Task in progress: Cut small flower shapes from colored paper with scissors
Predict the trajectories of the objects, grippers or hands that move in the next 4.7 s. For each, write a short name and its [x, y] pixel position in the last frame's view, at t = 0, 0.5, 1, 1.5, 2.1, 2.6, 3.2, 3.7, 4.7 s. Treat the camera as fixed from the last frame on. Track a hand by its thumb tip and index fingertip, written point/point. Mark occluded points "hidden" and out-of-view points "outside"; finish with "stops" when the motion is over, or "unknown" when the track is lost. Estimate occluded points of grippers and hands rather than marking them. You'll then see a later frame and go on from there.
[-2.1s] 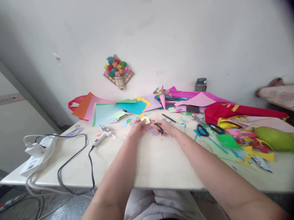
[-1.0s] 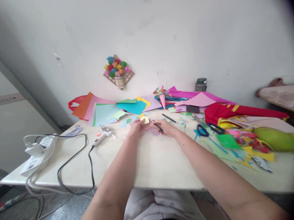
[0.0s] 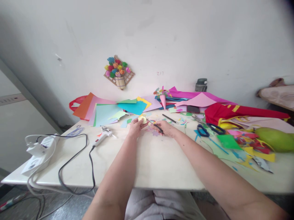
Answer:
left hand: [145, 118]/[144, 119] [146, 119]/[143, 121] [146, 119]/[145, 119] [147, 120]/[146, 119] [147, 119]/[146, 119] [147, 120]/[143, 122] [148, 121]/[144, 124] [148, 121]/[144, 125] [146, 120]/[144, 121]

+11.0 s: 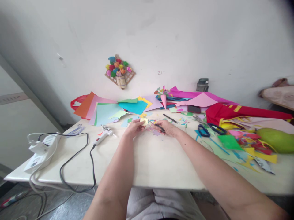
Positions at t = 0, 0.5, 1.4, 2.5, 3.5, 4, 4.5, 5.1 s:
dark-handled scissors: [157, 125] [156, 125] [156, 125] [156, 125] [155, 127] [163, 116] [163, 117] [165, 119]
small pale yellow paper piece: [144, 121] [143, 121] [144, 121] [144, 121] [138, 119] [143, 118] [148, 121] [153, 123]
left hand: [146, 122]/[144, 122] [145, 121]/[144, 121] [146, 121]/[144, 122] [147, 121]/[146, 122] [141, 118]/[140, 119] [144, 117]/[144, 119] unknown
right hand: [150, 128]/[155, 130] [151, 128]/[155, 130] [151, 127]/[156, 130] [150, 127]/[156, 130] [153, 125]/[155, 130] [158, 119]/[159, 119] [162, 121]/[163, 120] [165, 122]/[166, 121]

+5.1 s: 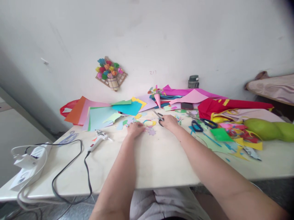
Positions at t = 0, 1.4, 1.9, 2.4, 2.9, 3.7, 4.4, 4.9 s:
left hand: [144, 128]/[143, 127] [125, 126]/[124, 124] [135, 124]/[134, 123] [136, 126]/[137, 126] [132, 126]/[131, 123] [139, 127]/[139, 127] [139, 127]/[139, 127] [137, 125]/[140, 126]

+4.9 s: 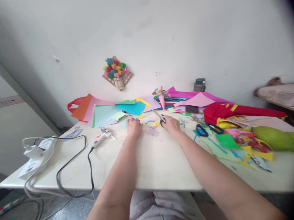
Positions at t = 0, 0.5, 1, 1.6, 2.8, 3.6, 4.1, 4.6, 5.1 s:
dark-handled scissors: [161, 118] [158, 118] [158, 119] [158, 119] [156, 125] stops
small green paper piece: [140, 124] [146, 119] [151, 122] [149, 121] [145, 121] [145, 121] stops
left hand: [140, 125]/[143, 126] [142, 117]/[143, 120] [149, 120]/[148, 123] [150, 120]/[146, 124] [146, 120]/[143, 122] stops
right hand: [162, 122]/[163, 118] [153, 121]/[155, 119] [150, 122]/[155, 118] [151, 122]/[154, 118] [150, 126]/[154, 129] [150, 126]/[153, 129] [149, 127]/[153, 128] stops

